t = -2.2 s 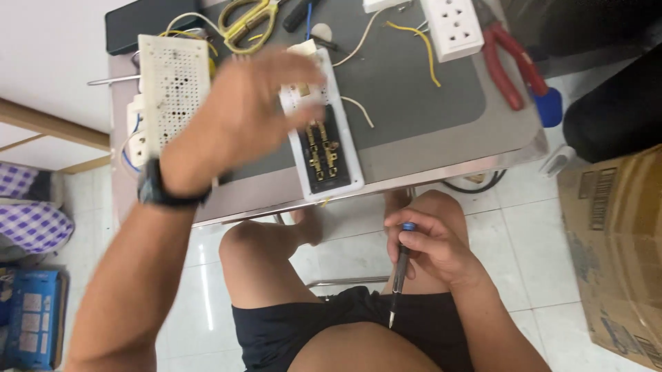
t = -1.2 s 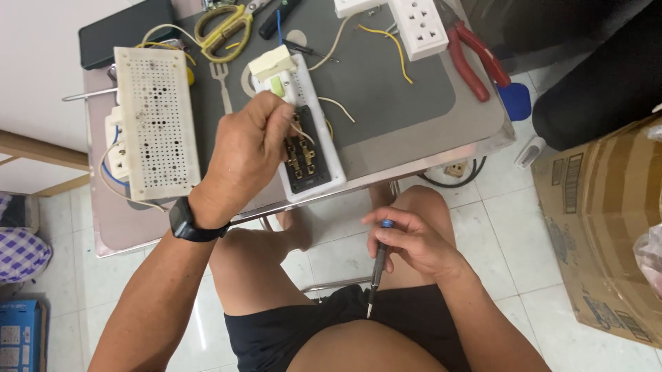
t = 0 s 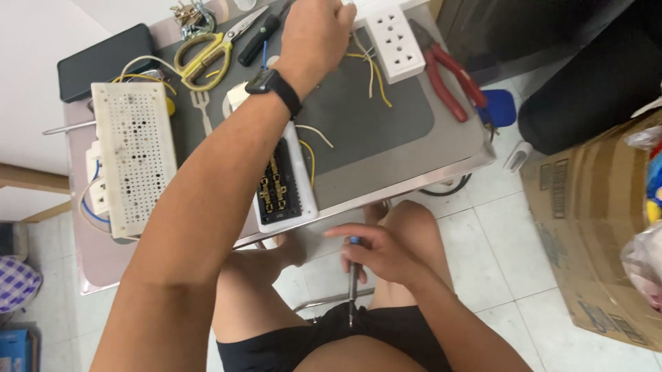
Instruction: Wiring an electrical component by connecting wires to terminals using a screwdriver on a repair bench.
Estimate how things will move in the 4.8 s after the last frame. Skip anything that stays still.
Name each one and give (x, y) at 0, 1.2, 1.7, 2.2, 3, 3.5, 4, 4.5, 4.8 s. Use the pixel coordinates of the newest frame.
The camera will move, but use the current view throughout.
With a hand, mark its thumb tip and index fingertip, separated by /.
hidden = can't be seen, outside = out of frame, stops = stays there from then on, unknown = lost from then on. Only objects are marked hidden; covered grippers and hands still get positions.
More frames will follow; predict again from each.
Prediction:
dark screwdriver with blue cap: (353, 279) (341, 280) (342, 277) (342, 274) (341, 275) (339, 261) (191, 97) (182, 96) (181, 96)
narrow white perforated mounting board: (294, 160) (294, 160) (294, 160) (294, 160) (294, 160) (261, 161) (245, 167) stops
black socket base with brass terminals: (277, 184) (254, 200) (302, 112) (361, 84) (365, 66) (344, 64) stops
left hand: (344, 12)/(325, 35) (273, 234)/(255, 147) (322, 155)/(301, 47) (374, 127)/(379, 30) (381, 105)/(375, 19) (267, 182)/(239, 142) (256, 185)/(227, 155) (253, 184)/(223, 155) (258, 187)/(227, 155)
right hand: (344, 247)/(325, 235) (329, 252)/(314, 241) (331, 248)/(316, 237) (335, 247)/(315, 238) (336, 248)/(314, 238) (347, 228)/(318, 216) (158, 27)/(145, 30) (155, 33)/(137, 31) (146, 38)/(127, 34)

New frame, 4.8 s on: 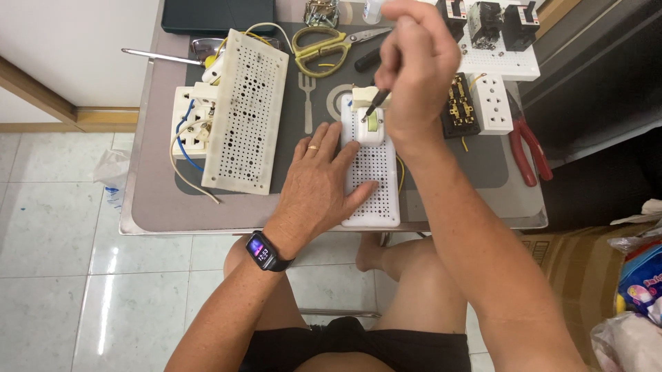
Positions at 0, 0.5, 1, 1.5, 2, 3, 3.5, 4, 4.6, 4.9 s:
dark screwdriver with blue cap: (390, 85) (366, 101) (361, 104) (370, 101) (368, 100) (364, 103) (370, 77) (386, 84) (417, 90) (419, 90)
left hand: (374, 185)/(355, 146) (375, 183)/(354, 144) (375, 182)/(357, 145) (373, 181)/(355, 140) (374, 182)/(356, 144) (370, 183)/(355, 144) (375, 185)/(359, 145) (365, 128)/(364, 106) (363, 121)/(362, 123) (366, 120)/(369, 122)
right hand: (401, 28)/(380, 17) (351, 16)/(328, 32) (334, 74)/(317, 76) (370, 56)/(358, 73) (346, 57)/(331, 66) (360, 51)/(348, 48) (359, 57)/(360, 39) (391, 75)/(364, 28) (427, 65)/(408, 32) (424, 70)/(412, 41)

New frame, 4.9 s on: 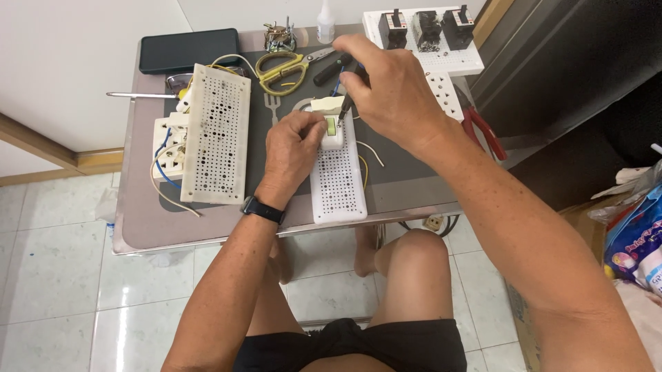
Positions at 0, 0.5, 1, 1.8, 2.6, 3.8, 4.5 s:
left hand: (322, 125)/(326, 126) (322, 126)/(329, 126) (323, 125)/(331, 124) (337, 145)/(328, 111) (341, 146)/(331, 117) (342, 146)/(332, 115) (324, 123)/(330, 119)
right hand: (350, 74)/(336, 51) (354, 75)/(338, 54) (356, 75)/(339, 55) (323, 61)/(305, 64) (323, 42)/(340, 46) (347, 70)/(316, 48) (356, 82)/(327, 44)

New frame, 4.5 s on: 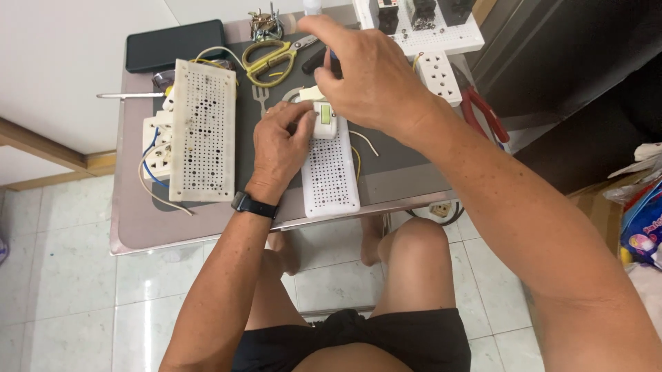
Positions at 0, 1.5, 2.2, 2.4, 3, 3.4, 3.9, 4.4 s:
dark screwdriver with blue cap: (330, 70) (447, 148) (476, 179) (490, 192) (479, 192) (470, 182) (467, 184) (346, 203)
narrow white perforated mounting board: (329, 158) (329, 158) (329, 158) (329, 158) (329, 158) (329, 158) (329, 158) (325, 177)
white switch with green rocker and wires: (325, 118) (312, 58) (386, 14) (454, 25) (427, 66) (422, 70) stops
cream fuse holder cover: (311, 94) (311, 94) (311, 94) (311, 94) (311, 94) (311, 94) (316, 103) (315, 109)
left hand: (310, 113)/(316, 109) (320, 67)/(314, 36) (406, 22)/(391, 30) (468, 27)/(431, 47) (439, 65)/(413, 59) (378, 16)/(348, 34) (322, 115)/(320, 90) (315, 118)/(312, 114)
right hand: (333, 69)/(300, 29) (472, 128)/(467, 116) (505, 143)/(497, 131) (526, 155)/(518, 144) (509, 158)/(497, 147) (496, 156)/(493, 139) (480, 157)/(489, 130) (320, 159)/(305, 154)

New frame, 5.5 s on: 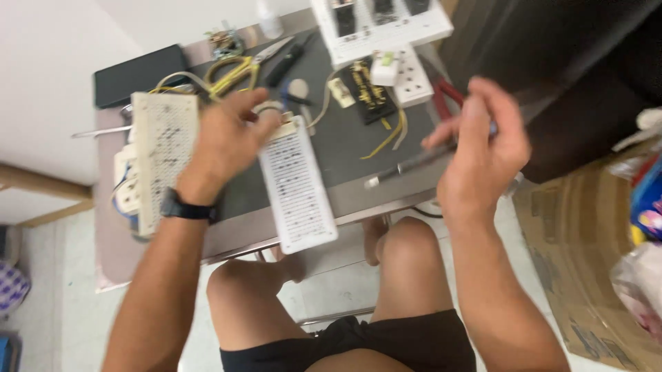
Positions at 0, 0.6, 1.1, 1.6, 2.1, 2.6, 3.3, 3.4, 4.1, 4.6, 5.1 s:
dark screwdriver with blue cap: (424, 158) (272, 106) (249, 134) hidden hidden hidden (251, 101) (252, 98) hidden hidden hidden
narrow white perforated mounting board: (298, 186) (297, 192) (299, 194) (309, 204) stops
cream fuse holder base with brass clips: (281, 129) (267, 129) (265, 133) (277, 141) (273, 141) (269, 141) (277, 140) (277, 141) (271, 142) stops
left hand: (276, 115)/(267, 95) (278, 137)/(266, 117) (280, 141)/(273, 120) (287, 150)/(282, 140) (281, 146)/(252, 158) (287, 146)/(272, 148) (285, 152)/(266, 106) (286, 151)/(268, 107) (287, 148)/(269, 130) (283, 151)/(263, 130) (286, 148)/(272, 137)
right hand: (475, 98)/(470, 83) (257, 72)/(252, 54) (233, 94)/(224, 85) (218, 99)/(199, 109) (210, 64)/(199, 54) (239, 102)/(243, 88) (246, 87)/(247, 88) (258, 92)/(240, 82) (253, 99)/(223, 82) (232, 100)/(222, 79) (261, 101)/(232, 83)

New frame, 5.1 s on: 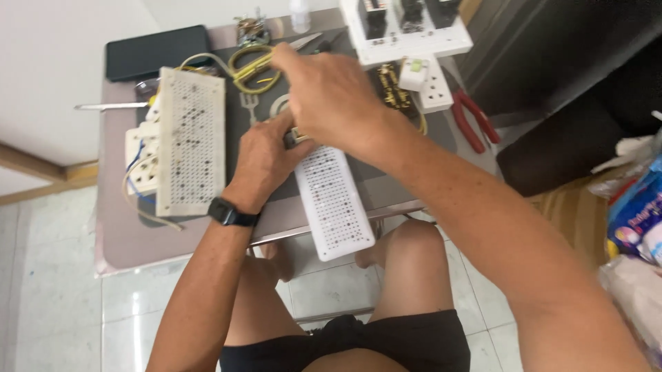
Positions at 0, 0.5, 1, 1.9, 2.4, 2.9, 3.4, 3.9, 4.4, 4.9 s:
dark screwdriver with blue cap: hidden hidden hidden hidden (371, 103) (352, 119) (390, 214) (418, 202) (362, 199) (375, 191)
narrow white perforated mounting board: (331, 196) (327, 199) (330, 199) (331, 196) (330, 193) (333, 194) (339, 196) (339, 196) (338, 192) (336, 181)
cream fuse holder base with brass clips: (299, 135) hidden hidden (299, 140) (313, 132) (320, 135) (331, 135) (326, 133) (321, 132) (309, 109)
left hand: (317, 140)/(304, 128) (312, 141)/(292, 147) (316, 138)/(287, 146) (316, 140)/(307, 125) (320, 141)/(312, 124) (324, 132)/(324, 129) (336, 102)/(342, 95) (380, 101)/(385, 91) (317, 144)/(317, 131) (310, 128)/(303, 120)
right hand: (308, 90)/(281, 69) (285, 85)/(285, 80) (304, 94)/(277, 65) (294, 96)/(268, 51) (356, 86)/(348, 49) (370, 100)/(371, 73) (407, 191)/(408, 170) (436, 181)/(431, 167) (350, 196)/(344, 167) (342, 196)/(358, 152)

